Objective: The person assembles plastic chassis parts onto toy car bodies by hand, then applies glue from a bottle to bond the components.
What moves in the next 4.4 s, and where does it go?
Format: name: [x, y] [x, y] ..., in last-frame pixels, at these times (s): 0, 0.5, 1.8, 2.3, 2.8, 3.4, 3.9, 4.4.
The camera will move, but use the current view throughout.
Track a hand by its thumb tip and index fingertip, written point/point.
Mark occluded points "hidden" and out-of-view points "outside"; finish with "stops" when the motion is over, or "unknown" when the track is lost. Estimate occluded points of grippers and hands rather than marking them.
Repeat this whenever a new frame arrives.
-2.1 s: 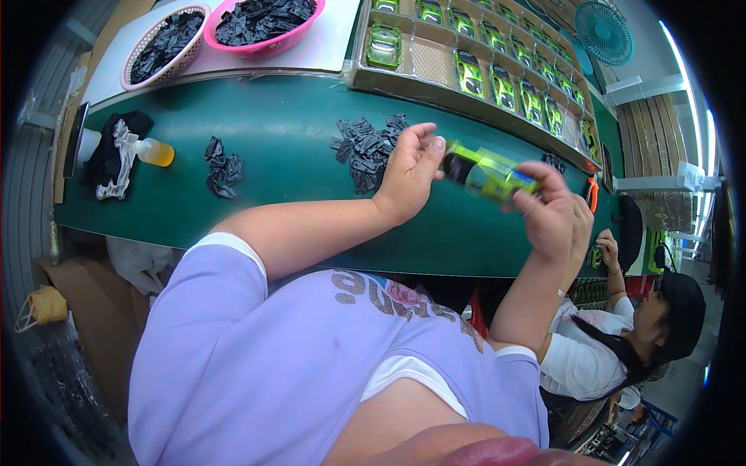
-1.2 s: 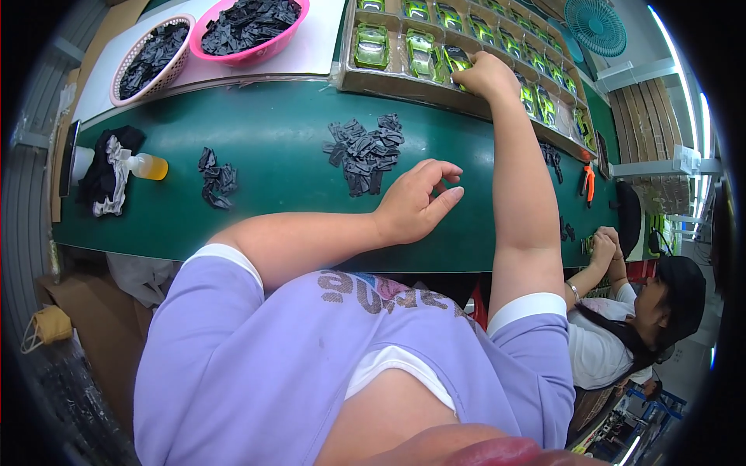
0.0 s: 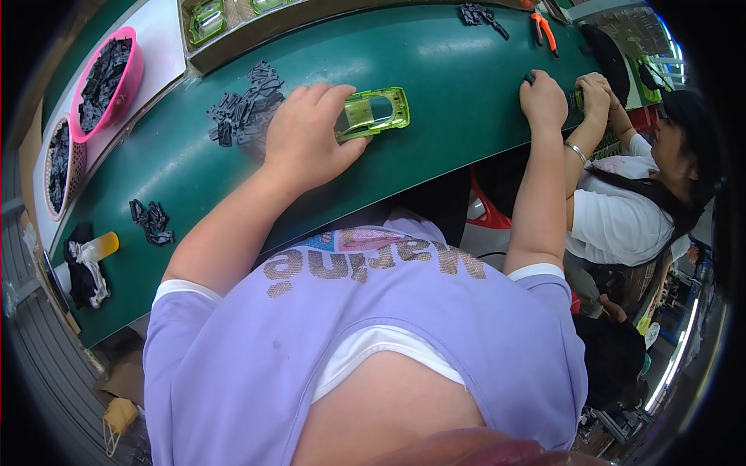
green toy car body: [364, 114] [366, 113] [351, 121] [348, 121] [352, 124] [359, 124] [358, 128] [374, 118]
small black plastic part: [529, 79] [498, 71] [351, 107] [349, 106] [355, 103] hidden hidden hidden
left hand: [357, 135]/[350, 92] [336, 109]/[345, 90] [339, 110]/[345, 94] [343, 108]/[341, 100] [344, 106]/[344, 98] [344, 106]/[346, 96] [341, 119]/[342, 105] [357, 140]/[361, 99]
right hand: [533, 79]/[536, 72] [504, 71]/[502, 54] [367, 105]/[367, 101] [363, 105]/[366, 103] [368, 97]/[371, 92] [371, 100]/[375, 97] [367, 112]/[372, 107] [467, 18]/[478, 20]

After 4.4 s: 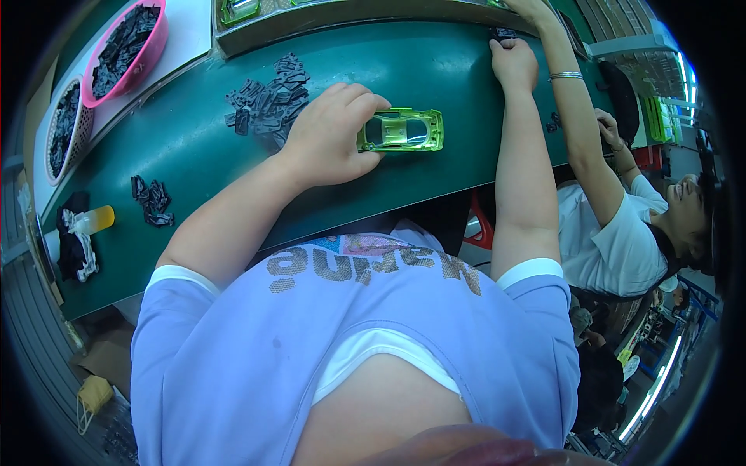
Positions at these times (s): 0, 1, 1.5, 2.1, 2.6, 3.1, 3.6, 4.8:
small black plastic part: [502, 38] [387, 139] [387, 142] [386, 140] [386, 140] [392, 134] hidden hidden
left hand: [374, 149]/[384, 109] [372, 141]/[398, 105] [373, 145]/[398, 105] [372, 143]/[396, 102] [373, 144]/[397, 102] [374, 141]/[394, 99] [374, 141]/[396, 100] [376, 139]/[376, 135]
right hand: [494, 43]/[504, 46] [406, 142]/[403, 134] [409, 143]/[403, 139] [407, 139]/[401, 133] [409, 140]/[402, 136] [414, 139]/[413, 136] [409, 139]/[408, 138] [399, 148]/[392, 116]

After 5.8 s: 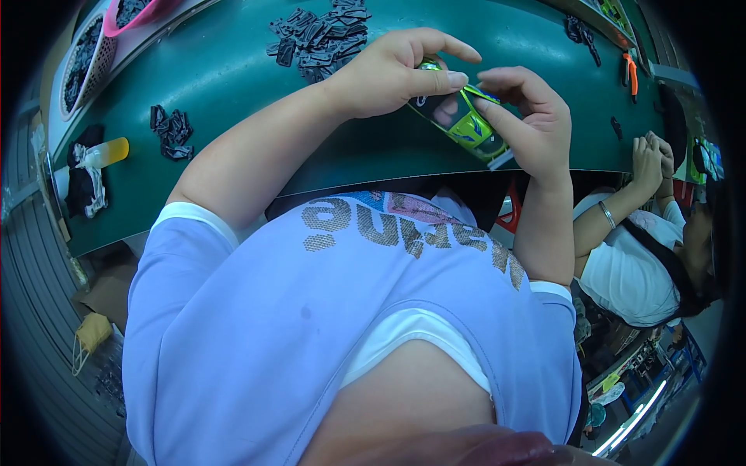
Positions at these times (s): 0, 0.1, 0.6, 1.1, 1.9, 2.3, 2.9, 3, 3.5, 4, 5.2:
green toy car body: [462, 116] [459, 137] [461, 131] [459, 131] [458, 70] [448, 61] [446, 72] [447, 76] [443, 79] [447, 70] [470, 79]
left hand: [461, 82]/[475, 65] [467, 85]/[479, 81] [456, 67]/[472, 72] [457, 69]/[468, 74] [441, 39]/[437, 34] [426, 21]/[423, 23] [434, 25]/[426, 31] [436, 30]/[428, 35] [424, 33]/[419, 34] [410, 35]/[417, 29] [429, 24]/[439, 28]
right hand: [480, 104]/[483, 75] [479, 102]/[481, 87] [486, 92]/[486, 84] [476, 97]/[477, 86] [485, 116]/[491, 103] [435, 133]/[440, 113] [425, 153]/[443, 144] [429, 159]/[445, 150] [421, 157]/[431, 142] [422, 127]/[429, 102] [453, 104]/[429, 116]

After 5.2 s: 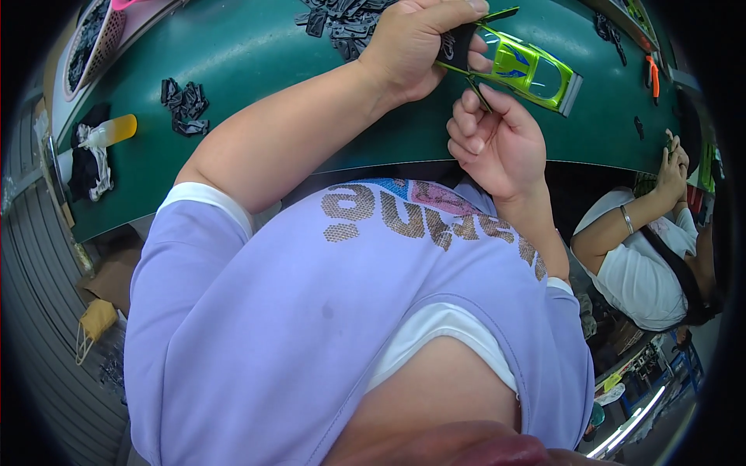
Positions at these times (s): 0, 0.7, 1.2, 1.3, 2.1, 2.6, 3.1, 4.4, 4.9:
green toy car body: [511, 63] [506, 45] [505, 46] [507, 47] [488, 73] [511, 58] outside hidden hidden
green toy car body: hidden hidden hidden hidden outside outside hidden [534, 80] [511, 79]
left hand: [470, 4]/[479, 9] outside/[480, 8] [461, 0]/[480, 12] [465, 3]/[481, 11] [487, 33]/[496, 34] [470, 6]/[484, 4] [493, 42]/[485, 17] [477, 82]/[527, 36] [465, 86]/[493, 45]
right hand: [492, 87]/[467, 97] [509, 99]/[496, 101] [498, 94]/[504, 88] [498, 93]/[504, 88] [480, 109]/[510, 28] [539, 77]/[537, 44] outside [543, 53]/[503, 44] [628, 111]/[639, 116]

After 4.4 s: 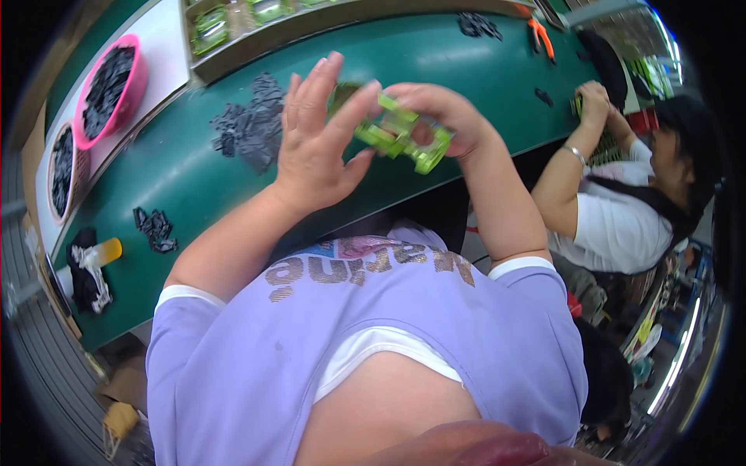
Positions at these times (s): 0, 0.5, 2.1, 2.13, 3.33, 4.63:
green toy car body: [394, 128] [382, 134] [362, 140] [361, 140] [359, 154] [380, 138]
small black plastic part: hidden [541, 97] [360, 125] [359, 125] hidden hidden
left hand: [363, 147]/[377, 93] [358, 153]/[364, 109] [348, 129]/[354, 116] [347, 129]/[354, 118] [348, 141]/[350, 130] [359, 154]/[379, 109]
right hand: [404, 96]/[373, 103] [531, 91]/[544, 88] [375, 124]/[373, 120] [375, 124]/[373, 120] [376, 135]/[376, 131] [483, 56]/[484, 51]

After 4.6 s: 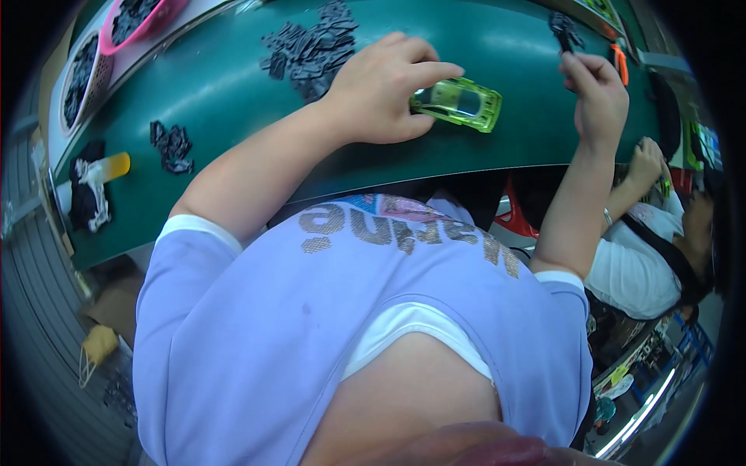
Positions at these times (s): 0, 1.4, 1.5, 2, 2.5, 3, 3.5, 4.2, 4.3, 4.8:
green toy car body: [452, 101] [443, 97] [444, 97] [444, 86] [445, 100] [459, 133] [456, 132] [457, 135] [458, 137] [453, 59]
small black plastic part: [567, 44] [439, 112] [439, 111] hidden hidden hidden hidden hidden hidden hidden
left hand: [420, 111]/[454, 71] [429, 113]/[425, 107] [429, 114]/[426, 108] [420, 92]/[415, 93] [434, 119]/[433, 103] [452, 81]/[462, 74] [440, 69]/[454, 76] [450, 76]/[454, 85] [451, 78]/[455, 86] [412, 18]/[422, 21]
right hand: [566, 58]/[568, 53] [450, 121]/[448, 110] [449, 122]/[449, 113] [449, 111]/[451, 105] [469, 115]/[463, 101] [467, 99]/[470, 84] [474, 92]/[473, 77] [461, 100]/[461, 91] [460, 99]/[459, 92] [495, 101]/[472, 109]

